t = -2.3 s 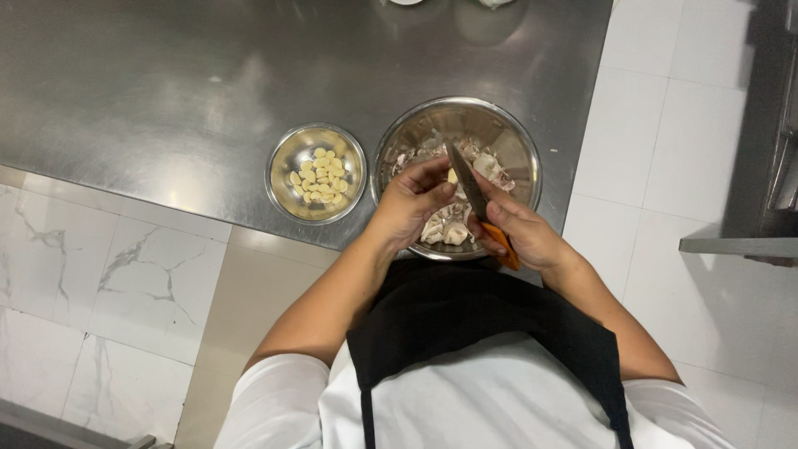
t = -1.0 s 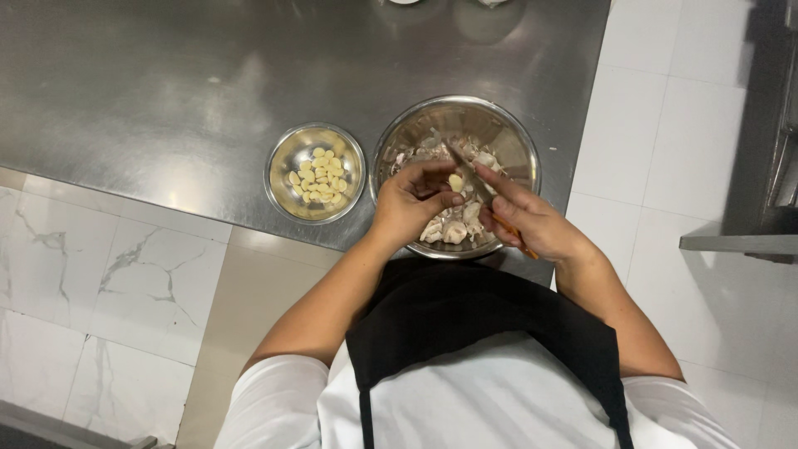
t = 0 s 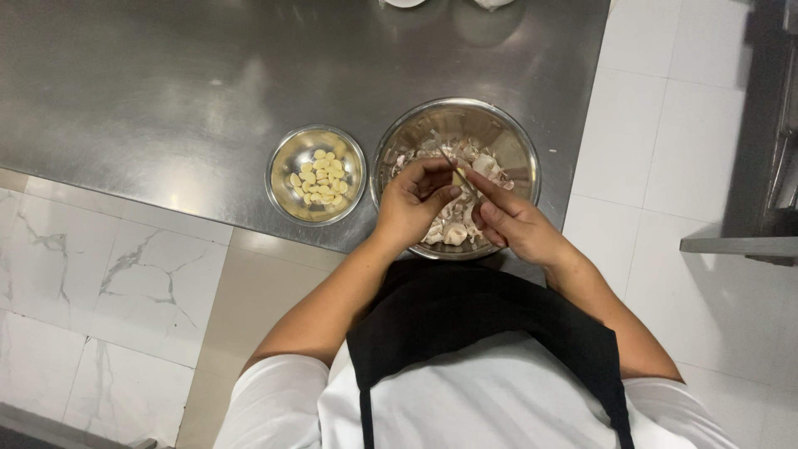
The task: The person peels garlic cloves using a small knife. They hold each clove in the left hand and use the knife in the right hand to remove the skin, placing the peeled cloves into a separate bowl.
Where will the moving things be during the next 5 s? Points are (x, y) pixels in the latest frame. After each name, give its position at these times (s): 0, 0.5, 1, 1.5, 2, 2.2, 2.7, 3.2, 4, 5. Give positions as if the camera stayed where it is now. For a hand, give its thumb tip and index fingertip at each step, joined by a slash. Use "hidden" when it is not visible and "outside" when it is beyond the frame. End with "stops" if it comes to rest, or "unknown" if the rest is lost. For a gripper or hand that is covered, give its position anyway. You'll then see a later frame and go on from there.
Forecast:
orange-handled knife: (478, 195) (488, 200) (482, 203) (476, 204) (477, 199) (477, 199) (474, 195) (516, 192) (520, 202) (524, 197)
left hand: (456, 190)/(453, 165) (449, 185)/(453, 162) (452, 186)/(452, 162) (447, 181)/(452, 159) (449, 185)/(460, 167) (450, 186)/(461, 169) (446, 183)/(458, 169) (316, 163)/(318, 149) (431, 185)/(441, 178) (439, 163)/(442, 150)
right hand: (485, 205)/(465, 172) (503, 192)/(471, 188) (494, 192)/(460, 187) (484, 205)/(466, 172) (484, 206)/(476, 162) (489, 200)/(475, 164) (483, 203)/(474, 166) (525, 178)/(503, 191) (531, 182)/(510, 217) (537, 178)/(512, 215)

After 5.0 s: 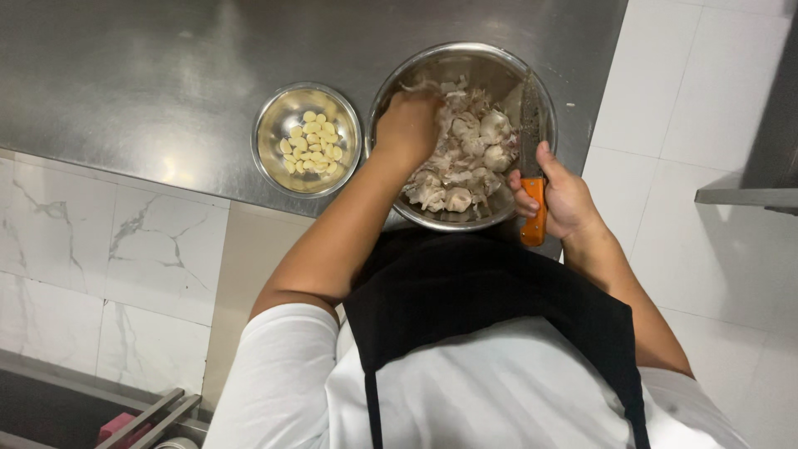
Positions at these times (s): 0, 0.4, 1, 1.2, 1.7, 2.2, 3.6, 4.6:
orange-handled knife: (531, 162) (540, 162) (533, 158) (532, 159) (533, 161) (537, 165) (506, 150) (504, 152)
left hand: (438, 123)/(440, 108) (453, 185)/(454, 174) (417, 165)/(432, 131) (427, 154)/(433, 143) (409, 124)/(423, 97) (430, 118)/(440, 114) (461, 161)/(447, 113) (421, 134)/(424, 119)
right hand: (546, 141)/(517, 183) (559, 138)/(523, 178) (550, 136)/(516, 180) (550, 137)/(517, 179) (549, 138)/(517, 182) (551, 135)/(518, 181) (480, 141)/(478, 135) (476, 154)/(473, 138)

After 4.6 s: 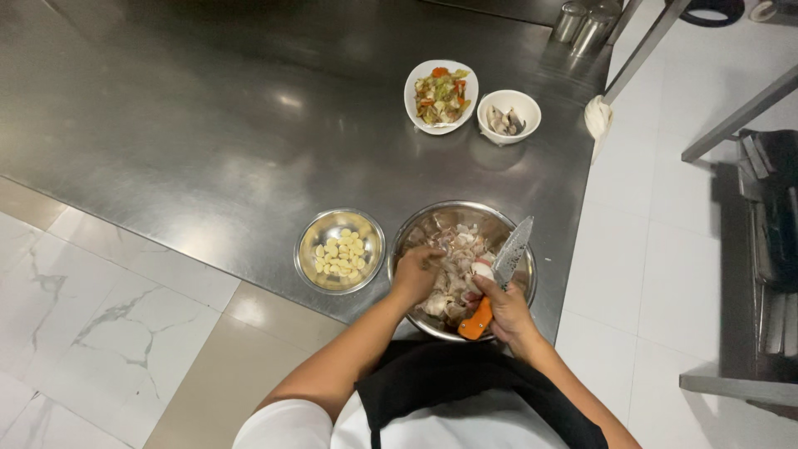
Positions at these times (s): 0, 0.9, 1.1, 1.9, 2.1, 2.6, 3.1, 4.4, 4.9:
garlic bulb: (483, 271) (476, 271) (474, 270) (474, 260) (480, 253) (475, 259) (478, 264) (477, 269) (477, 259)
left hand: (432, 260)/(436, 249) (462, 269)/(467, 269) (468, 272)/(466, 261) (463, 244)/(463, 241) (469, 247)/(471, 239) (459, 240)/(462, 242) (470, 251)/(470, 253) stops

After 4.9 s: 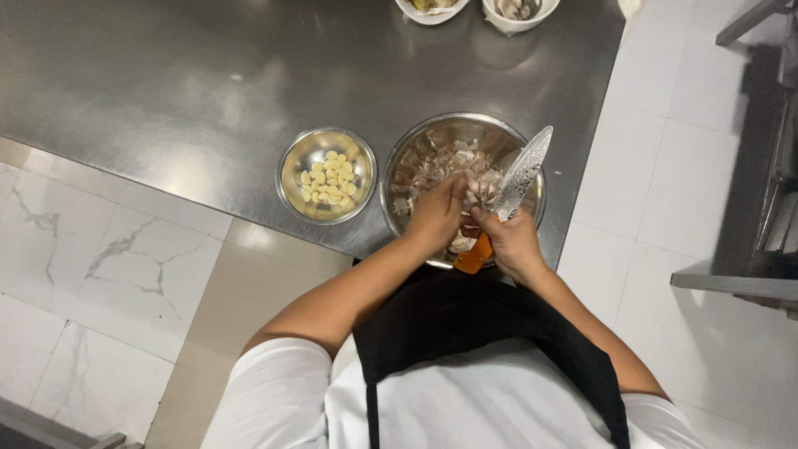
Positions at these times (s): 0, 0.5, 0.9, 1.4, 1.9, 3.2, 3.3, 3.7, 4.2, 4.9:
garlic bulb: (480, 191) (479, 190) (480, 196) (476, 208) (490, 191) (491, 187) (488, 187) (479, 201) (489, 191) (477, 201)
left hand: (467, 186)/(470, 182) (474, 188)/(473, 178) (470, 182)/(472, 169) (461, 190)/(467, 183) (472, 195)/(470, 192) (479, 186)/(476, 175) (481, 189)/(479, 180) (467, 182)/(470, 182) (480, 194)/(478, 186) (479, 206)/(475, 188)
right hand: (475, 210)/(471, 196) (478, 212)/(474, 197) (494, 196)/(477, 196) (472, 218)/(468, 206) (493, 205)/(479, 194) (502, 196)/(485, 191) (493, 199)/(480, 193) (494, 204)/(477, 199) (491, 205)/(489, 187) (482, 211)/(476, 199)

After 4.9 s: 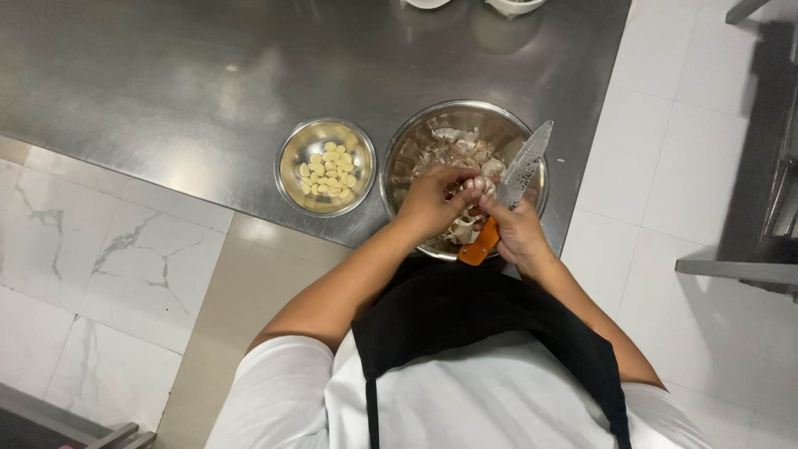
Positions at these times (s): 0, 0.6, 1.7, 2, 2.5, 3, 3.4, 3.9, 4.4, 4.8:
orange-handled knife: (506, 196) (504, 195) (512, 199) (500, 206) (470, 191) (472, 189) (477, 185) (477, 177) (490, 181) (509, 168)
pinkish garlic clove: hidden hidden (443, 168) (446, 150) (461, 160) (460, 163) (457, 154) (461, 159) (463, 159) (456, 172)
left hand: (479, 194)/(476, 176) (448, 170)/(459, 172) (444, 168)/(452, 159) (444, 157)/(449, 141) (454, 159)/(467, 153) (462, 167)/(474, 158) (460, 165)/(467, 150) (464, 164)/(471, 148) (457, 162)/(470, 149) (456, 169)/(459, 156)
right hand: (483, 199)/(477, 186) (487, 195)/(476, 195) (482, 201)/(482, 190) (494, 203)/(480, 189) (470, 211)/(476, 157) (468, 210)/(472, 165) (468, 197)/(470, 160) (475, 189)/(476, 155) (503, 169)/(478, 171) (515, 163)/(496, 146)

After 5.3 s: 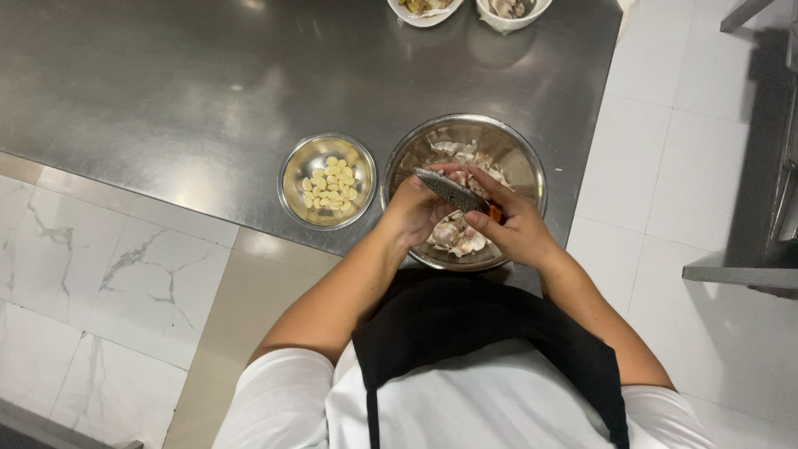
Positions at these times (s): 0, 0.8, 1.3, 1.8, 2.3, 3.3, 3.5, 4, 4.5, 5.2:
orange-handled knife: (474, 203) (502, 194) (476, 199) (479, 193) (503, 194) (469, 203) (478, 198) (480, 198) (503, 188) (482, 203)
pinkish garlic clove: (458, 178) (464, 175) (461, 175) (463, 177) (474, 193) (454, 179) stops
left hand: (450, 183)/(457, 166) (454, 177)/(461, 167) (451, 179)/(456, 167) (453, 178)/(458, 171) (464, 190)/(476, 178) (448, 180)/(460, 173) (451, 180)/(459, 174) (458, 185)/(461, 167) stops
right hand: (468, 218)/(472, 170) (502, 187)/(502, 151) (470, 214)/(475, 170) (485, 198)/(474, 172) (519, 177)/(480, 178) (464, 219)/(466, 183) (479, 204)/(472, 177) (483, 201)/(470, 180) (510, 185)/(494, 158) (491, 202)/(470, 180)

